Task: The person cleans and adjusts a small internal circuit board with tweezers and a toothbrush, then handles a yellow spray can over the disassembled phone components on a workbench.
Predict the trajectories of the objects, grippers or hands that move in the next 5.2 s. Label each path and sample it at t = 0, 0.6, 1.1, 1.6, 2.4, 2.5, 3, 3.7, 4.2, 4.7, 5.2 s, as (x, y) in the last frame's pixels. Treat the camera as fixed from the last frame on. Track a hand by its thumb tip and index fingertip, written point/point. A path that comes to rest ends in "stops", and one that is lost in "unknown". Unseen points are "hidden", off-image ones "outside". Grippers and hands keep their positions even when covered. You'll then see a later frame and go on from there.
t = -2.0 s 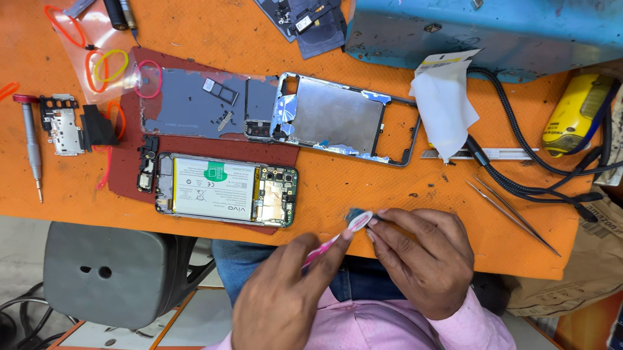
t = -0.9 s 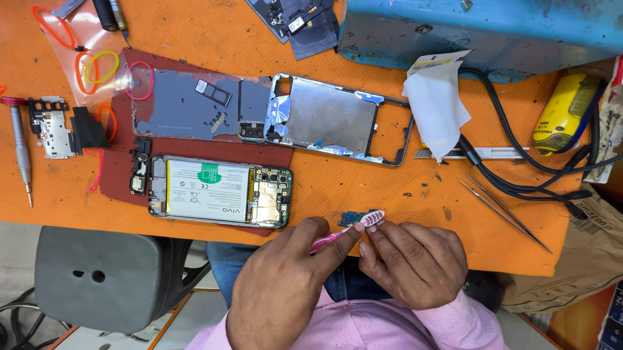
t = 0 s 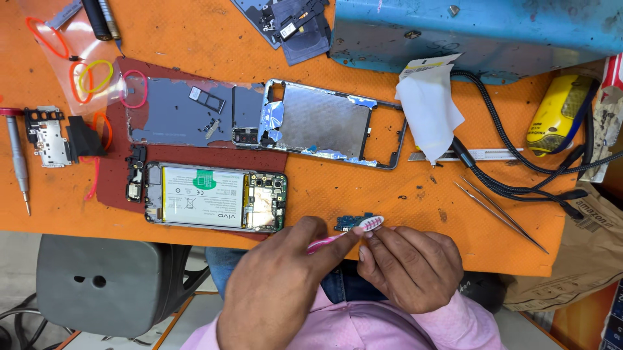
pink and white toothbrush: (367, 226) (362, 226) (369, 221) (364, 219) (354, 225) (367, 222) (348, 227) (349, 228) (343, 222) (335, 231) (342, 224)
left hand: (316, 267)/(350, 233) (315, 265)/(350, 234) (317, 265)/(350, 232) (312, 262)/(347, 230) (312, 263)/(346, 233) (314, 264)/(348, 234) (305, 264)/(340, 231) (295, 273)/(330, 239) (296, 272)/(328, 235) (302, 277)/(327, 240) (301, 277)/(329, 238)

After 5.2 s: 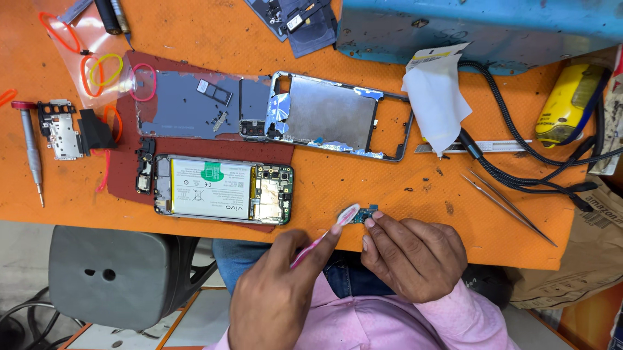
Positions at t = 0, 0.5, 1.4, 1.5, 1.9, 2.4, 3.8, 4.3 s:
pink and white toothbrush: (347, 216) (350, 214) (356, 219) (372, 213) (367, 216) (373, 213) (347, 221) (350, 219)
left hand: (307, 268)/(334, 229) (307, 270)/(338, 225) (314, 261)/(348, 224) (321, 256)/(352, 224) (322, 256)/(356, 223) (323, 253)/(357, 222) (327, 269)/(341, 229) (333, 261)/(348, 223)
right hand: (368, 231)/(370, 220) (369, 231)/(371, 221) (369, 232)/(372, 223) (369, 232)/(371, 222) (367, 236)/(371, 224) (368, 235)/(372, 225) (359, 235)/(366, 217) (357, 238)/(366, 216)

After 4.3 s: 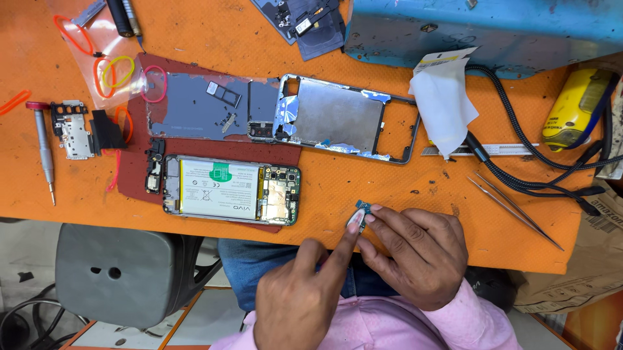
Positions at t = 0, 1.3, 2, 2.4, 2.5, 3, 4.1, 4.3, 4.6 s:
pink and white toothbrush: (356, 220) (353, 223) (355, 218) (351, 225) (355, 216) (363, 205) (357, 212) (353, 216) (348, 223)

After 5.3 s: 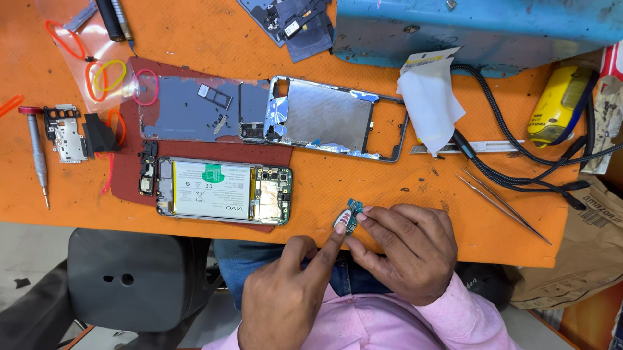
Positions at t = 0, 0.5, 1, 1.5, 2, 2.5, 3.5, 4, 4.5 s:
pink and white toothbrush: (342, 221) (350, 210) (351, 205) (340, 211) (342, 217) (350, 209) (354, 199) (348, 208) (346, 211)
left hand: (328, 260)/(343, 222) (333, 252)/(347, 218) (334, 248)/(348, 215) (323, 251)/(337, 221) (338, 240)/(337, 210) (343, 246)/(347, 213) (340, 243)/(350, 208) (328, 248)/(347, 211) (333, 249)/(346, 213)
right hand: (353, 237)/(366, 216) (355, 235)/(366, 214) (353, 232)/(366, 215) (339, 238)/(354, 217) (355, 232)/(367, 212) (358, 226)/(368, 206) stops

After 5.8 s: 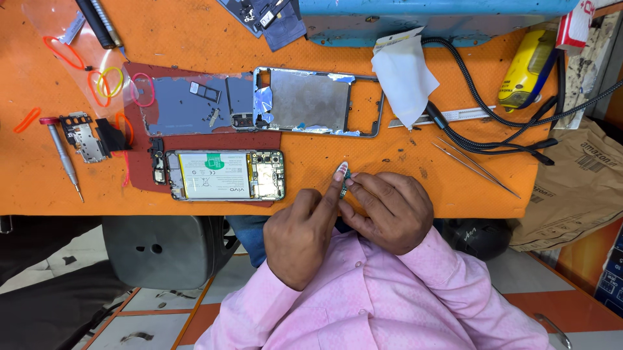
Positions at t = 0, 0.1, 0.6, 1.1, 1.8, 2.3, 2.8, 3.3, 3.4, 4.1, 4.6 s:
pink and white toothbrush: (341, 171) (337, 179) (331, 198) (335, 189) (336, 187) (340, 168) (336, 184) (341, 173) (341, 173) (340, 177) (333, 187)
left hand: (329, 212)/(338, 180) (326, 217)/(335, 185) (318, 232)/(332, 199) (324, 225)/(334, 193) (329, 220)/(337, 186) (329, 214)/(336, 178) (327, 218)/(336, 183) (330, 219)/(338, 182) (330, 219)/(338, 182) (330, 217)/(339, 181) (328, 220)/(334, 186)

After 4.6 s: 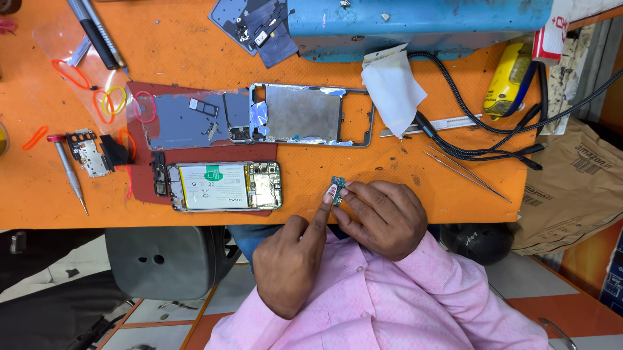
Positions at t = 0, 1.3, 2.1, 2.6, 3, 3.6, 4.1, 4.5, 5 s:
pink and white toothbrush: (330, 193) (336, 178) (334, 186) (340, 173) (339, 172) (334, 187) (340, 174) (337, 178) (332, 189)
left hand: (326, 226)/(331, 192) (329, 219)/(334, 185) (328, 221)/(334, 186) (329, 217)/(336, 183) (332, 215)/(335, 183) (329, 222)/(334, 189) (332, 216)/(336, 183) (328, 219)/(335, 184) (327, 222)/(333, 189)

